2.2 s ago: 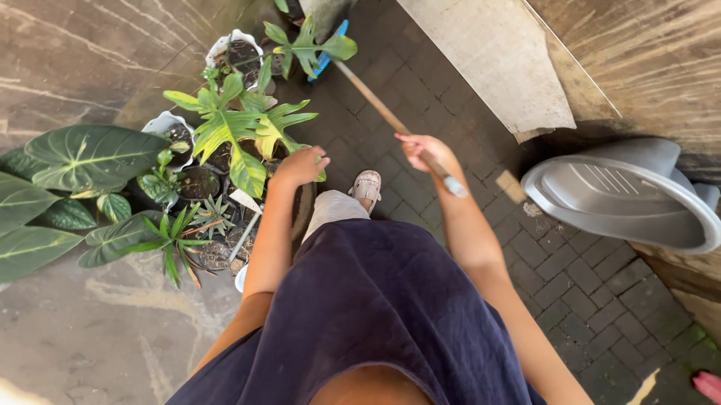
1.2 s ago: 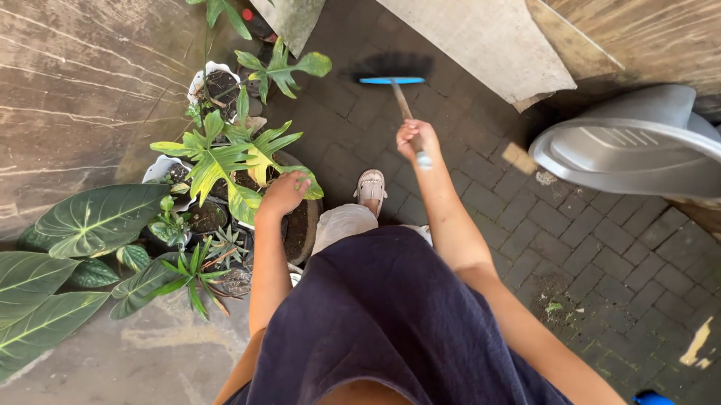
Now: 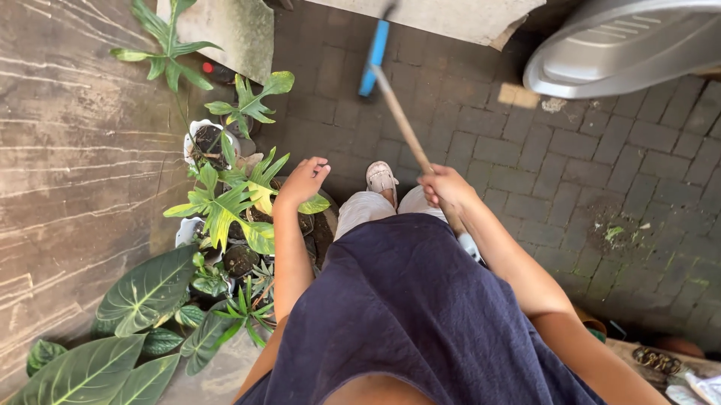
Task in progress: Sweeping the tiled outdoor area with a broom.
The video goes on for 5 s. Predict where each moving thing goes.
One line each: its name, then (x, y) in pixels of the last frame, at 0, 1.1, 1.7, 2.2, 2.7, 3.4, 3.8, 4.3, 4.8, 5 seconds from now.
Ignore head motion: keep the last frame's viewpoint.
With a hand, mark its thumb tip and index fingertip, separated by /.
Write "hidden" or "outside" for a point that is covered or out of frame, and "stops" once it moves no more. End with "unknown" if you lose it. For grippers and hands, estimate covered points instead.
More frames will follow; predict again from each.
broom with blue head and wooden handle: (400, 116) (384, 95) (499, 161) (454, 155) (523, 208) (515, 190) (355, 75) (402, 109) (449, 132) (396, 110)
left hand: (328, 167)/(325, 161) (327, 161)/(322, 154) (363, 169)/(356, 159) (409, 186)/(403, 175) (419, 191)/(412, 180) (371, 143)/(368, 133) (317, 64)/(317, 51) (327, 65)/(326, 57) (277, 36)/outside (231, 19)/outside
right hand: (421, 179)/(421, 175) (412, 146)/(425, 156) (488, 193)/(490, 194) (471, 214)/(480, 221) (530, 249)/(520, 247) (510, 201)/(524, 213) (385, 97)/(378, 103) (432, 139)/(421, 139) (463, 188)/(458, 183) (431, 178)/(423, 169)

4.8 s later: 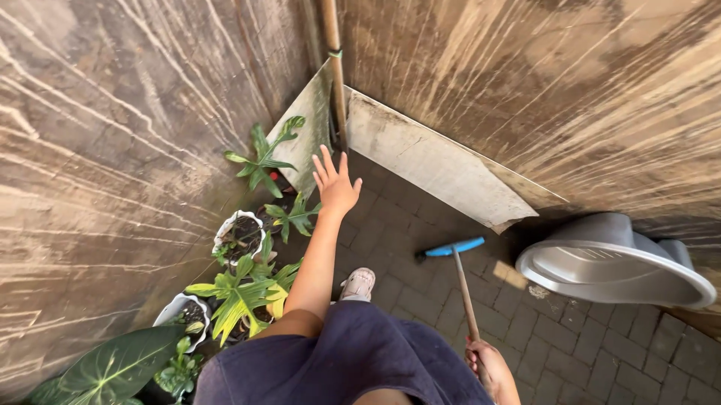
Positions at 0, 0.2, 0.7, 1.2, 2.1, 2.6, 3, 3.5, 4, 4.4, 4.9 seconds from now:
broom with blue head and wooden handle: (464, 290) (427, 260) (383, 228) (472, 292) (406, 217) (463, 282) (383, 228) (470, 291) (475, 282) (380, 237) (475, 309)
left hand: (362, 184)/(346, 155) (339, 167)/(314, 138) (318, 152)/(290, 118) (318, 149)/(290, 120) (331, 173)/(302, 144) (349, 163)/(323, 132) (361, 159)/(338, 126) (375, 166)/(359, 133) (392, 176)/(384, 143) (402, 184)/(397, 151) (382, 180)/(376, 151)
right hand: (470, 344)/(465, 338) (447, 326)/(439, 315) (401, 260)/(403, 261) (478, 332)/(475, 330) (413, 252)/(417, 256) (453, 349)/(451, 347) (392, 278)/(397, 288) (466, 337)/(458, 329) (447, 340)/(445, 339) (382, 283)/(384, 287) (460, 352)/(458, 350)

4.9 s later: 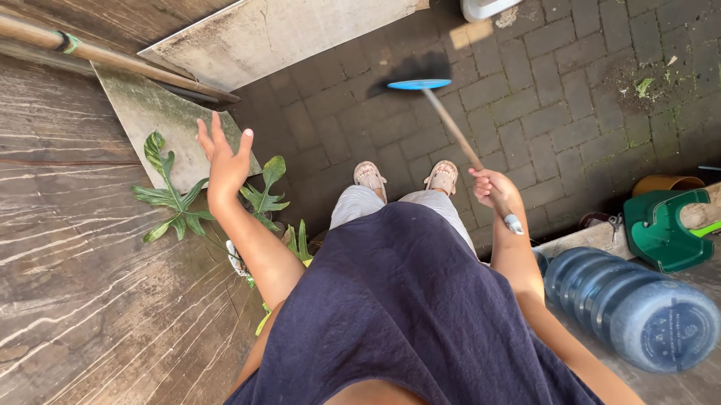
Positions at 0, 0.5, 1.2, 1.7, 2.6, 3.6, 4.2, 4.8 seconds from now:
broom with blue head and wooden handle: (452, 125) (384, 126) (427, 122) (481, 112) (389, 75) (411, 86) stops
left hand: (251, 133)/(213, 112) (267, 124)/(233, 100) (268, 121)/(243, 101) (300, 102)/(279, 74) (375, 13)/(377, 24) (427, 26)/(422, 7) (440, 31)/(432, 17) (452, 50)/(447, 39)
right hand: (470, 171)/(468, 171) (411, 191)/(419, 204) (454, 166)/(458, 169) (475, 135)/(480, 139) (521, 24)/outside (374, 4)/(389, 24) outside/(401, 26) outside/(421, 18)

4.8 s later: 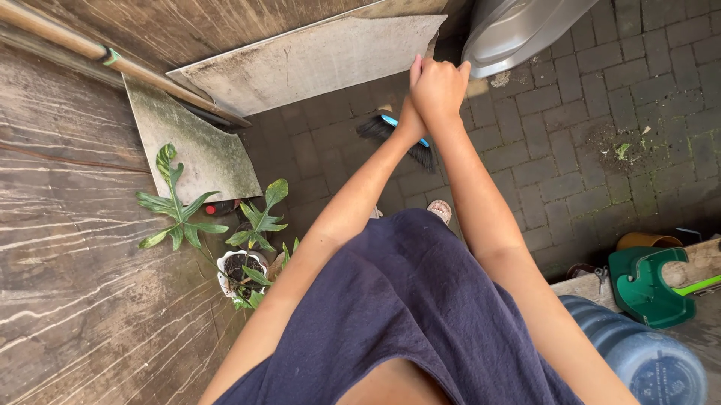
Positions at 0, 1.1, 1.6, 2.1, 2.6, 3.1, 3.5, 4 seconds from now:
broom with blue head and wooden handle: (415, 130) (415, 132) (417, 130) (418, 129) (417, 131) (404, 140) (410, 155) (322, 173)
left hand: (449, 102)/(445, 92) (451, 97)/(446, 84) (457, 94)/(452, 81) (461, 92)/(459, 81) (456, 92)/(460, 82) (450, 152)/(452, 130) (338, 205)/(333, 187) (269, 229)/(263, 219)
right hand: (417, 55)/(424, 73) (440, 56)/(434, 74) (439, 58)/(431, 72) (449, 53)/(440, 65) (454, 61)/(441, 67) (439, 124)/(414, 128) (434, 176)/(426, 179) (390, 207)/(386, 208)

